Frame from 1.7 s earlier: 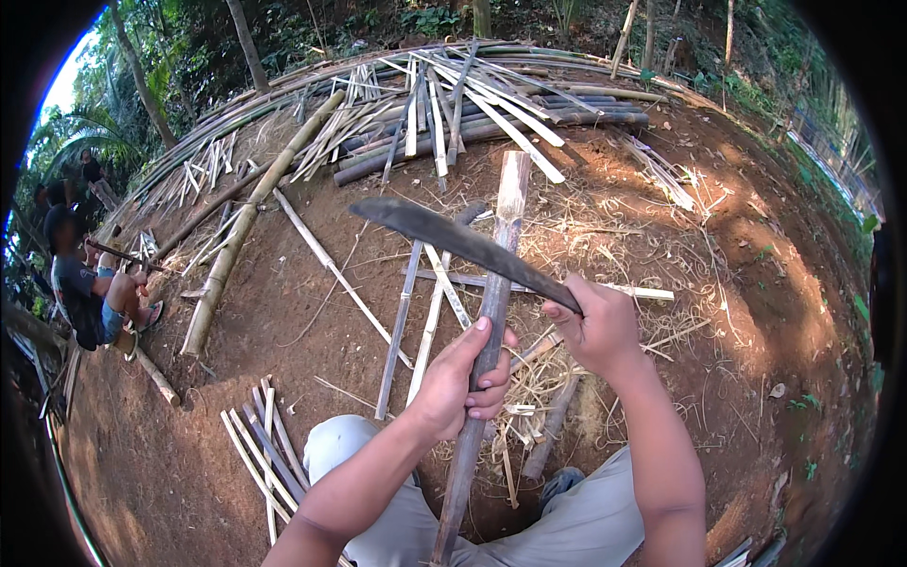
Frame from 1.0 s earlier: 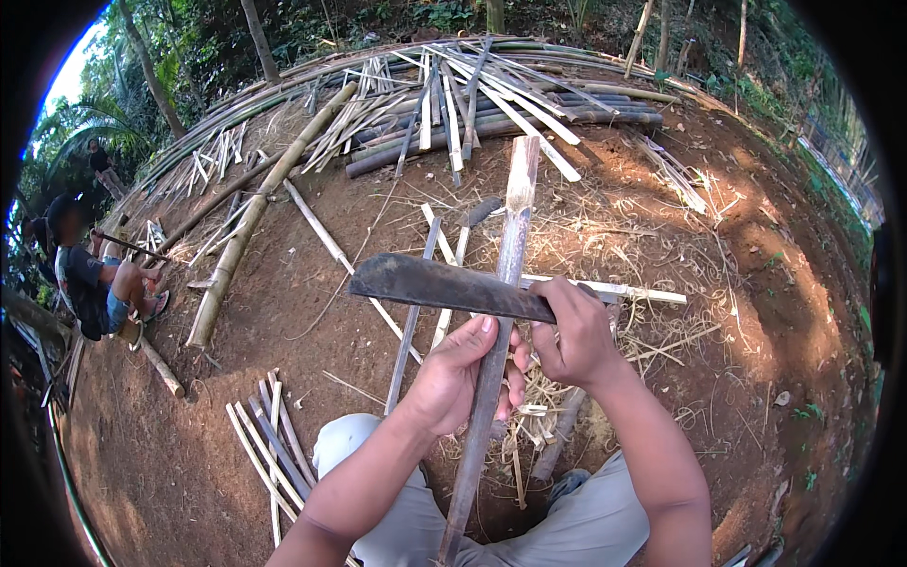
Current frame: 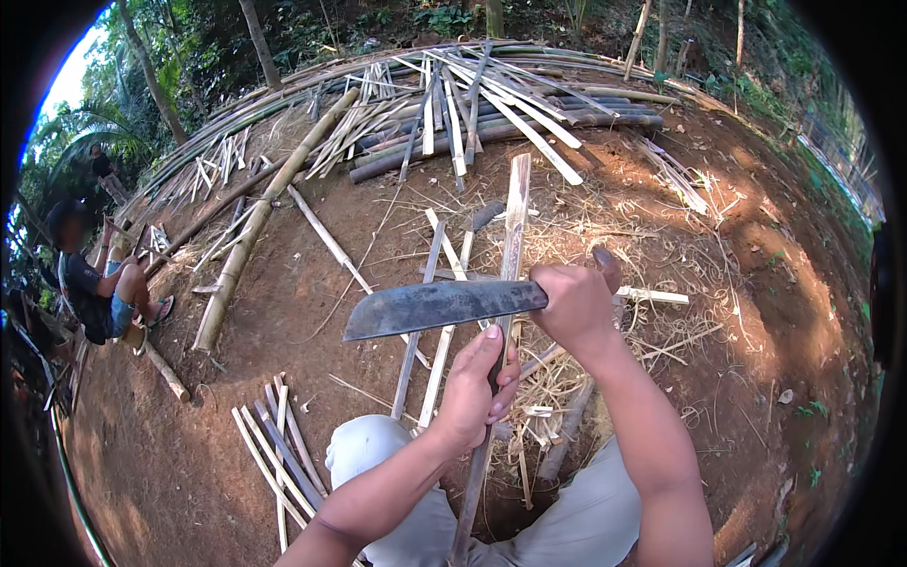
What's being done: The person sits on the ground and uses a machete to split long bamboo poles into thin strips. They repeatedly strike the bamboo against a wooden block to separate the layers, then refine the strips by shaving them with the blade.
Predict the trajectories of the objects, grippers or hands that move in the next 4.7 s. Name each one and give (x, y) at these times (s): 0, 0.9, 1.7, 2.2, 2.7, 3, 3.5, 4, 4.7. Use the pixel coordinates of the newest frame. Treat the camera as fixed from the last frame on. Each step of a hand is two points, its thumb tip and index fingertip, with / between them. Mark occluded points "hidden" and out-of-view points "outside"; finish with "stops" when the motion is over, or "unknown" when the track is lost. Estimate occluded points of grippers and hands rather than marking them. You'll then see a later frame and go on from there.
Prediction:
machete with curved wooden handle: (475, 301) (473, 240) (572, 254) (470, 331) (474, 334) (463, 291) (482, 240) (481, 252) (590, 210)
split bamboo strip with dark skin and pale inside: (497, 354) (477, 339) (473, 343) (506, 355) (496, 357) (494, 349) (494, 361) (484, 367) (532, 366)
left hand: (492, 326)/(510, 355) (476, 329)/(492, 354) (504, 325)/(495, 349) (546, 370)/(516, 368) (538, 368)/(507, 366) (532, 368)/(504, 372) (532, 380)/(508, 374) (519, 377)/(497, 372) (559, 313)/(568, 337)
right hand: (532, 281)/(541, 288) (526, 227)/(529, 240) (571, 289)/(582, 299) (538, 304)/(541, 308) (541, 306)/(540, 312) (526, 297)/(531, 300) (546, 258)/(548, 262) (544, 237)/(547, 243) (573, 233)/(556, 248)

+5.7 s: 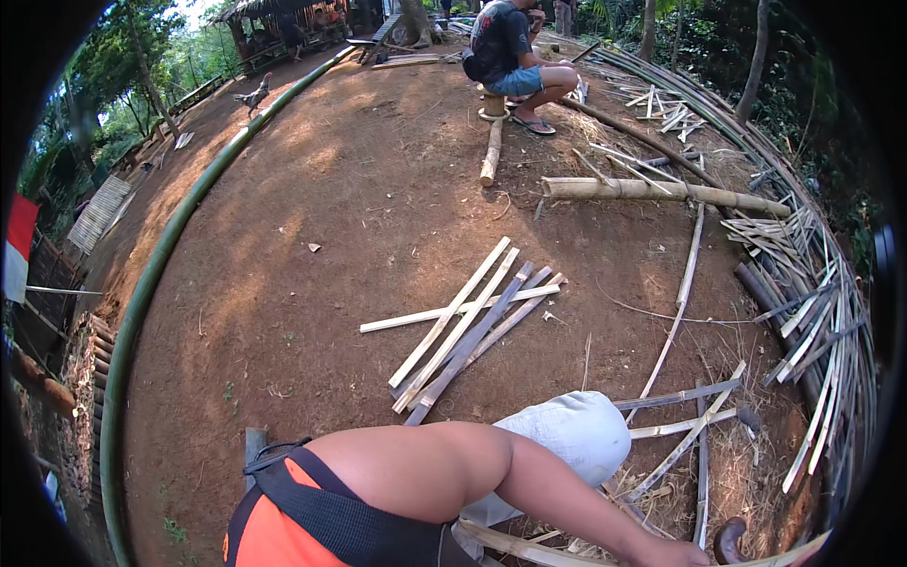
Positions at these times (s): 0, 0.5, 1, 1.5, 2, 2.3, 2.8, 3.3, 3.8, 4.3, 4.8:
machete with curved wooden handle: (730, 541) (686, 504) (652, 509) (684, 507) (710, 503) (723, 501) (725, 489) (727, 471) (704, 498) (801, 478) (750, 479)
split bamboo strip with dark skin and pale inside: (666, 563) (687, 522) (685, 515) (671, 545) (687, 536) (678, 529) (680, 526) (669, 510) (673, 522) (673, 534) (676, 519)
left hand: outside (678, 526)/(663, 547) (658, 533)/(643, 543) (664, 557)/(655, 557) (665, 564)/(662, 555) (663, 555)/(653, 552) (661, 538)/(640, 544) (653, 525)/(635, 532) (657, 535)/(639, 541) (652, 543)/(633, 554) (654, 533)/(635, 543)
right hand: (794, 547)/(793, 546) (688, 535)/(691, 545) (687, 533)/(680, 537) (752, 532)/(747, 539) (755, 506)/(760, 507) (737, 512)/(736, 516) (727, 521)/(721, 526) (725, 511)/(725, 512) (718, 529)/(714, 530) (775, 518)/(771, 518) (744, 517)/(741, 517)

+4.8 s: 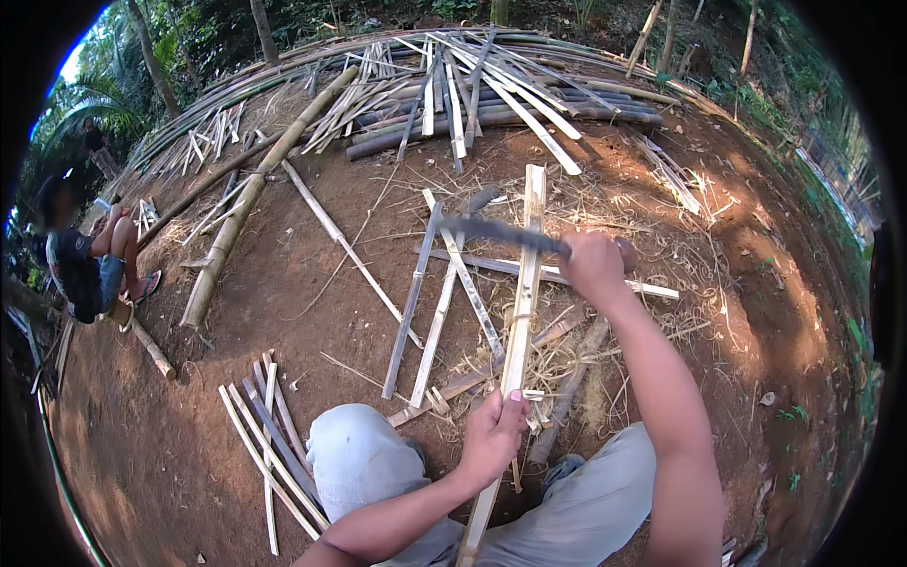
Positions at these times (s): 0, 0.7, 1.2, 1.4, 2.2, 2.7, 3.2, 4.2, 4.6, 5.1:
machete with curved wooden handle: (527, 240) (594, 276) (623, 263) (603, 273) (576, 276) (507, 346) (507, 347) (557, 256) (455, 411) (471, 346)
split bamboo strip with dark skin and pale inside: (514, 361) (534, 344) (519, 347) (524, 349) (472, 329) (417, 326) (397, 285) (481, 343) (513, 319) (501, 320)
left hand: (517, 393)/(523, 411) (532, 378)/(543, 393) (519, 376)/(532, 386) (525, 377)/(537, 387) (459, 333)/(493, 336) (432, 325)/(425, 330) (433, 323)/(423, 321) (423, 405)/(399, 431) (481, 416)/(476, 431) (480, 435)/(469, 436)
right hand: (569, 253)/(567, 257) (549, 314)/(555, 333) (575, 291)/(580, 295) (556, 296)/(554, 300) (535, 314)/(543, 319) (472, 401)/(477, 397) (472, 398)/(475, 394) (558, 299)/(568, 305) (504, 400)/(508, 399) (526, 350)/(525, 358)

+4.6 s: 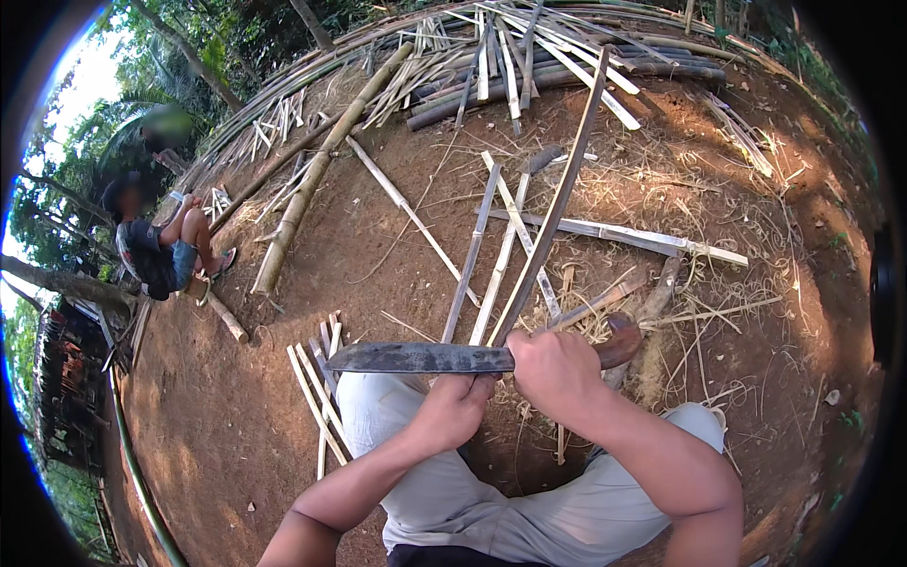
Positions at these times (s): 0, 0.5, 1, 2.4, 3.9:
machete with curved wooden handle: (475, 360) (498, 296) (576, 202) (635, 204) (522, 330)
split bamboo strip with dark skin and pale inside: (534, 266) (522, 268) (515, 295) (534, 313) (550, 268)
left hand: (496, 366)/(493, 383) (495, 386)/(485, 387) (455, 457)/(446, 460) (449, 475)/(434, 469) (550, 346)/(543, 343)
right hand: (526, 353)/(532, 353) (554, 302)/(554, 311) (614, 244)/(613, 243) (624, 197)/(615, 228) (550, 321)/(554, 324)

